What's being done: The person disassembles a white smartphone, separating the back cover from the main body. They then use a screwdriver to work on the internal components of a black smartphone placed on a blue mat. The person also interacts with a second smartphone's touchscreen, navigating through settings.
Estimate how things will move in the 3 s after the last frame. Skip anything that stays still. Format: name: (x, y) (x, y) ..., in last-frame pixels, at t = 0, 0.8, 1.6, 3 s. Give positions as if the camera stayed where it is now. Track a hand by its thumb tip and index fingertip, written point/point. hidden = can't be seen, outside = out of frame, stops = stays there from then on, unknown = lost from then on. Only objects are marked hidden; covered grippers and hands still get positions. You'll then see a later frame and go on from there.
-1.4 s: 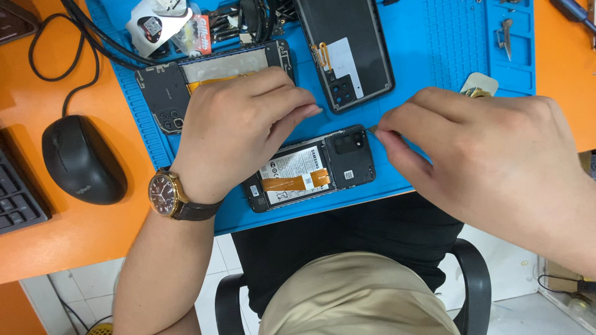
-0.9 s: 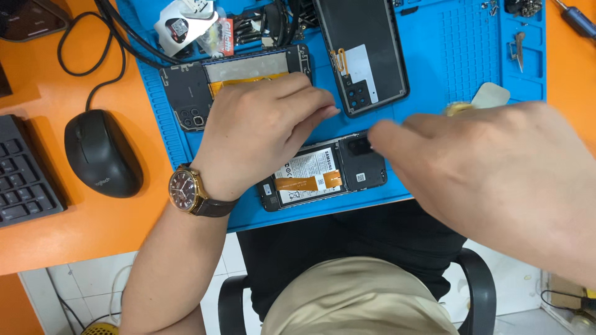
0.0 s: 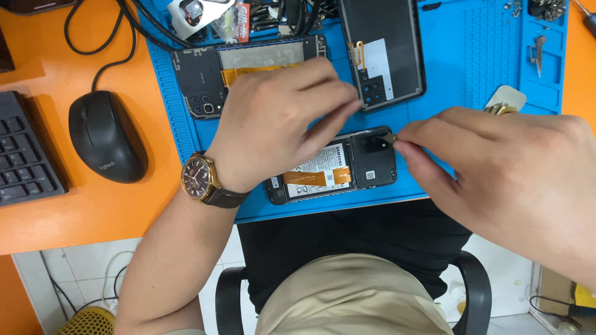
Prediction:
small metal-tipped pry tool: (392, 139) (383, 132) (383, 138) (378, 198)
left hand: (356, 105)/(346, 106) (345, 89)/(348, 82) (350, 104)/(349, 110) (348, 97)/(327, 113)
right hand: (402, 152)/(411, 144) (388, 150)/(394, 134) (412, 164)/(390, 147) (388, 216)/(400, 208)

